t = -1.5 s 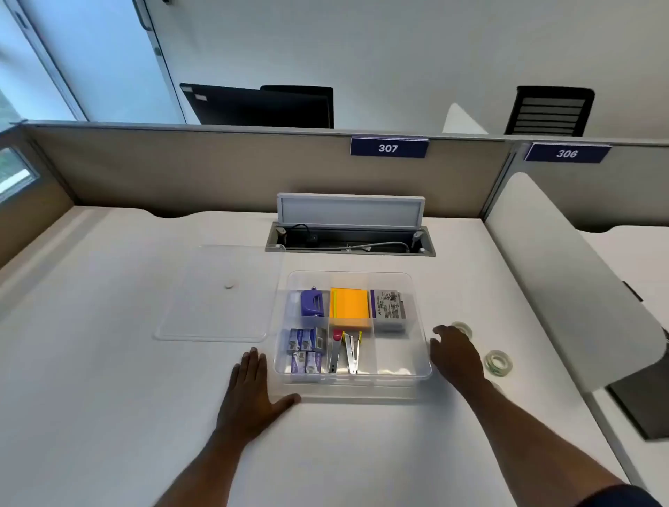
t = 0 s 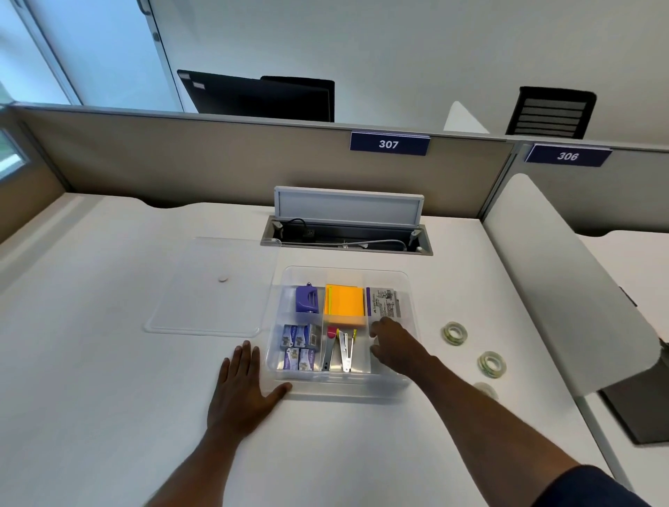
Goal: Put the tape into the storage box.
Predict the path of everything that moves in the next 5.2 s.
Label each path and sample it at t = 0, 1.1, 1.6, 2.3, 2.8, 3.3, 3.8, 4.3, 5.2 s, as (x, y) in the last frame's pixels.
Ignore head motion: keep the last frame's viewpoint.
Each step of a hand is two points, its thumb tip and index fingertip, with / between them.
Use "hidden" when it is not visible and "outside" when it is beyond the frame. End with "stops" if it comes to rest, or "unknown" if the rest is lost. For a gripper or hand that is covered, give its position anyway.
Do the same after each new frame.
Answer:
clear tape roll: (454, 333) hidden (407, 306) (399, 328) (393, 343) stops
clear tape roll: (491, 364) (491, 364) (491, 364) (491, 364) (472, 343) (453, 324) (394, 330) (383, 363) (383, 363)
clear tape roll: (484, 392) (484, 392) (484, 392) (484, 392) (484, 392) (484, 392) (484, 392) (484, 392) (418, 353)
right hand: (374, 343)/(372, 334) (450, 340)/(450, 329) (406, 315)/(405, 296) (396, 327)/(394, 318) (478, 358)/(486, 348) (456, 329)/(453, 316) (392, 337)/(384, 319) (413, 331)/(408, 323) (461, 361)/(468, 354)

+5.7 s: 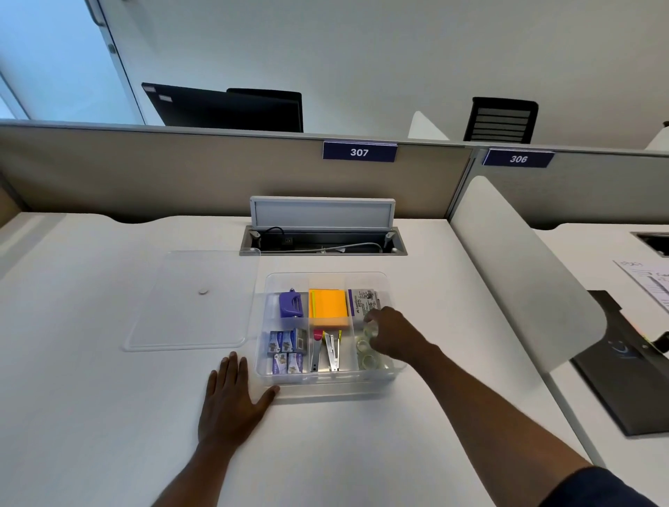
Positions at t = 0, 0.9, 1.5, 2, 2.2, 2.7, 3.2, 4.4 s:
right hand: (373, 341)/(367, 321) (378, 336)/(368, 329) (364, 340)/(360, 340) (376, 324)/(377, 322) (374, 330)/(378, 326) (369, 335)/(368, 331) (364, 336)/(362, 332) (369, 349)/(376, 338)

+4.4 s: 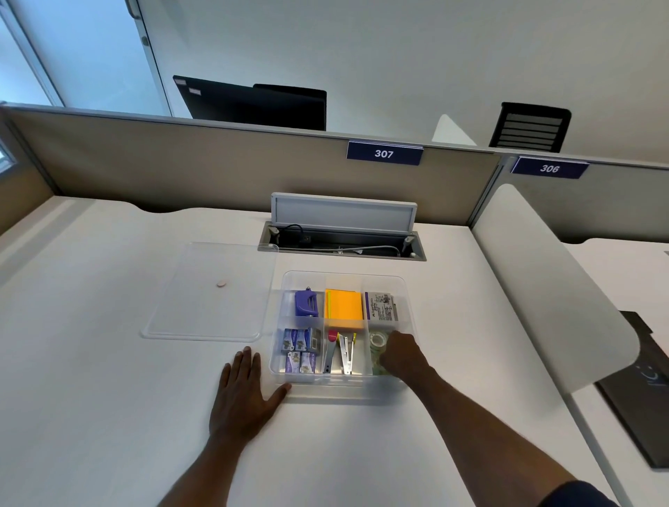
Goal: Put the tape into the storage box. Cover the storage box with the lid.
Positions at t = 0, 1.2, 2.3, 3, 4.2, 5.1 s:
clear plastic lid: (213, 291) (213, 291) (213, 291) (213, 291) (200, 290) (276, 182)
left hand: (286, 382)/(255, 354) (285, 384)/(255, 355) (285, 382)/(254, 352) (241, 360)/(233, 345) (147, 315)/(144, 318) (220, 238)/(222, 237)
right hand: (384, 354)/(391, 343) (385, 355)/(392, 351) (390, 345)/(386, 341) (340, 290)/(338, 296) (248, 303)/(240, 302) (351, 219)/(335, 236)

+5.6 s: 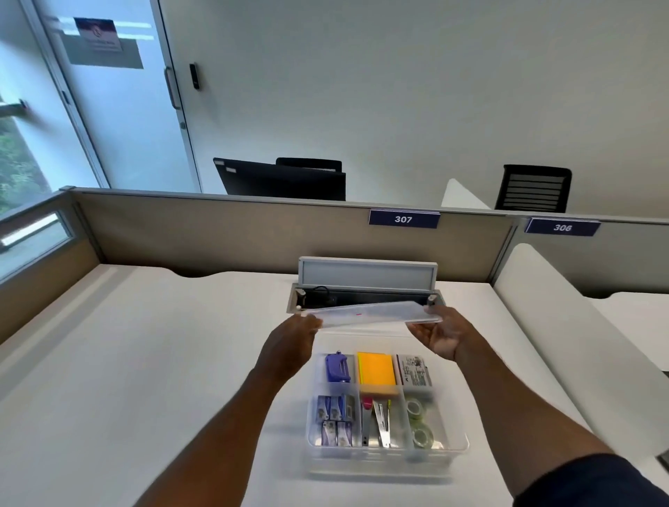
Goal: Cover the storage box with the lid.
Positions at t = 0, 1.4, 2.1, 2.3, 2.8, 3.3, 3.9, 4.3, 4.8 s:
clear plastic lid: (370, 315) (377, 375) (378, 388) (379, 391) stops
left hand: (318, 333)/(320, 321) (316, 396)/(315, 399) (316, 407)/(321, 405) (318, 406)/(317, 400) (315, 406)/(317, 410) (315, 389)/(314, 399) (317, 355)/(312, 344) (316, 350)/(312, 345) (320, 334)/(316, 331)
right hand: (420, 305)/(412, 312) (427, 379)/(443, 368) (432, 395)/(445, 374) (432, 397)/(445, 375) (434, 399)/(455, 384) (451, 409)/(449, 413) (428, 365)/(433, 335) (427, 361)/(430, 338) (430, 337)/(423, 340)

